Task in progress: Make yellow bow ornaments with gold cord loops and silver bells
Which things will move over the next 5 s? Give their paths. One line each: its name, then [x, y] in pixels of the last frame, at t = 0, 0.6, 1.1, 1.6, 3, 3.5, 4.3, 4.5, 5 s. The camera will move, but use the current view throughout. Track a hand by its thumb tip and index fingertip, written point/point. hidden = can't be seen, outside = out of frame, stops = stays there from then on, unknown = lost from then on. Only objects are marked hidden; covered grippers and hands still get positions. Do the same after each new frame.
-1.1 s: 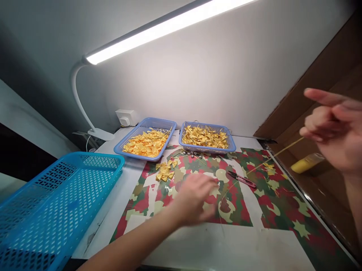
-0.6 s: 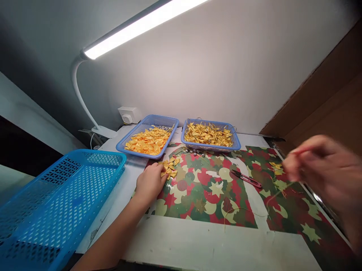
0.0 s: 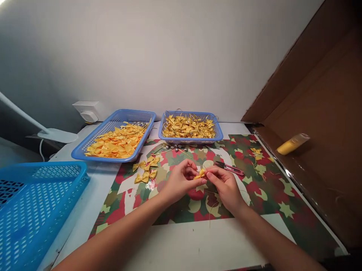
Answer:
left hand: [209, 179]/[197, 171] [198, 172]/[198, 166] [198, 175]/[199, 167] stops
right hand: [207, 171]/[204, 175] [205, 178]/[201, 182] [205, 180]/[201, 184] [207, 180]/[203, 183] [206, 181]/[204, 187] stops

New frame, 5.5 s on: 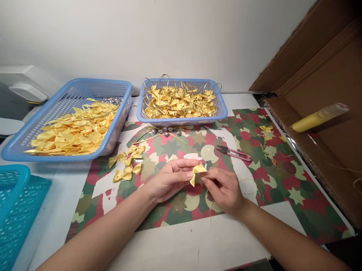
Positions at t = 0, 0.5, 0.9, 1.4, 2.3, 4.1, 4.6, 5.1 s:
yellow ribbon bow: [196, 172] [195, 172] [195, 173] [197, 175] [196, 173] [203, 186] [184, 176] [174, 167]
left hand: [195, 175]/[199, 164] [194, 176]/[197, 164] [194, 177]/[198, 165] [196, 178]/[197, 167] [195, 176]/[197, 165] [201, 183]/[208, 177] [181, 172]/[191, 167] [136, 171]/[141, 174]
right hand: [205, 177]/[202, 185] [202, 176]/[198, 179] [201, 176]/[199, 180] [201, 176]/[201, 180] [200, 176]/[196, 177] unknown

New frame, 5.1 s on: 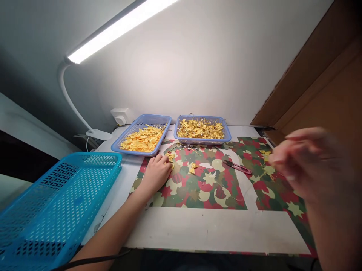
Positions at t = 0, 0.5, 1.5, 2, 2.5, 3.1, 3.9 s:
gold cord on a needle: [260, 178] [223, 190] [215, 183] [216, 185] stops
left hand: [169, 167]/[171, 171] [190, 152]/[190, 153] [210, 156]/[208, 159] [211, 157]/[208, 160] [210, 159]/[208, 163] [212, 163]/[211, 162] [215, 164]/[214, 168]
right hand: [300, 142]/[290, 138] [219, 158]/[217, 156] [211, 166]/[210, 170] stops

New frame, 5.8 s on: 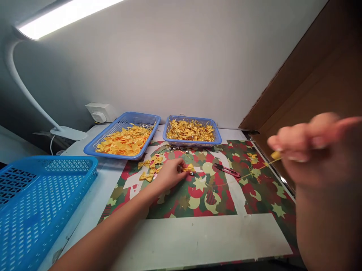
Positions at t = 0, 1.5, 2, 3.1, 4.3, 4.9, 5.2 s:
yellow ribbon bow: [189, 168] [199, 170] [198, 170] [200, 171] [194, 170] [193, 164] [198, 169]
gold cord on a needle: [249, 174] [205, 176] [202, 174] [204, 175] [259, 154] [207, 180] [207, 187]
small silver bell: [192, 174] [199, 172] hidden hidden [199, 173] [199, 167] [201, 168]
left hand: [189, 172]/[185, 171] [199, 171]/[194, 172] [198, 171]/[194, 172] [199, 172]/[195, 173] [197, 171]/[197, 173] [198, 167]/[194, 162] [197, 169]/[194, 172]
right hand: [303, 134]/[281, 159] [206, 173]/[210, 182] [206, 173]/[209, 182] [204, 170]/[204, 169] [361, 114]/[342, 134] [204, 165]/[203, 164] [200, 171]/[200, 178]

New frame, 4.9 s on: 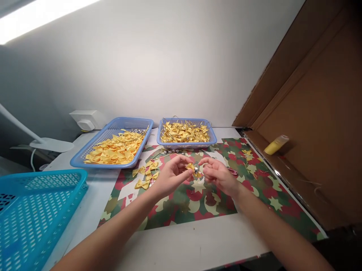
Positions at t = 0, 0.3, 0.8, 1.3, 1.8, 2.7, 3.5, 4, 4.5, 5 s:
yellow ribbon bow: [190, 167] [196, 172] [199, 180] [200, 177] [207, 175] [200, 177] [198, 173] [196, 175] stops
gold cord on a needle: [206, 182] [206, 189] [207, 193] [209, 193] [211, 192] [209, 190] [209, 179] [212, 178] [209, 187] [208, 191]
small silver bell: [196, 169] [198, 170] [198, 176] hidden hidden [197, 183] [196, 177] [200, 174] [200, 179] [201, 176]
left hand: [196, 170]/[191, 165] [195, 172]/[192, 175] [199, 174]/[198, 183] [198, 173]/[197, 178] [196, 172]/[195, 181] [199, 176]/[202, 176] [197, 172]/[194, 176] [195, 171]/[191, 175] [197, 173]/[192, 177] [198, 175]/[189, 175]
right hand: [202, 167]/[200, 166] [197, 174]/[198, 180] [202, 174]/[204, 183] [206, 171]/[208, 181] [212, 167]/[219, 178] [206, 172]/[208, 183] [212, 163]/[213, 173] [212, 162]/[214, 170] [200, 183]/[199, 179] [202, 177]/[201, 176]

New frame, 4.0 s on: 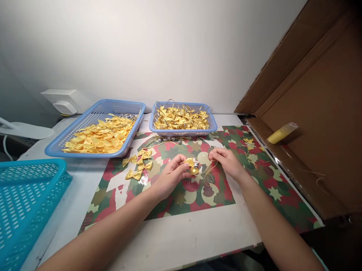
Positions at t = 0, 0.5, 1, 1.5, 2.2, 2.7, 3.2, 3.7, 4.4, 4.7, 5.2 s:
yellow ribbon bow: [192, 166] [192, 170] [193, 169] [196, 170] [197, 174] [196, 173] [195, 169] [197, 166] [192, 164] [198, 171] [203, 174]
gold cord on a needle: [210, 169] [207, 179] [206, 184] [206, 185] hidden hidden [203, 185] [202, 176] [200, 165] [207, 179] [210, 183]
small silver bell: [197, 165] [197, 171] [197, 168] [200, 170] [200, 172] [198, 173] [190, 171] [192, 168] [187, 165] [191, 167] [195, 172]
left hand: [191, 162]/[186, 167] [194, 164]/[188, 169] [195, 167]/[184, 167] [196, 168]/[193, 170] [201, 174]/[198, 174] [200, 172]/[197, 173] [193, 165]/[195, 168] [197, 171]/[197, 165] [193, 167]/[190, 162] [195, 170]/[195, 165] [202, 174]/[199, 171]
right hand: [210, 152]/[212, 161] [196, 174]/[195, 171] [199, 169]/[198, 168] [202, 171]/[200, 171] [204, 175]/[202, 180] [203, 174]/[199, 176] [199, 170]/[195, 160] [193, 184]/[189, 167] [202, 161]/[208, 173] [205, 161]/[211, 175] [211, 159]/[219, 174]

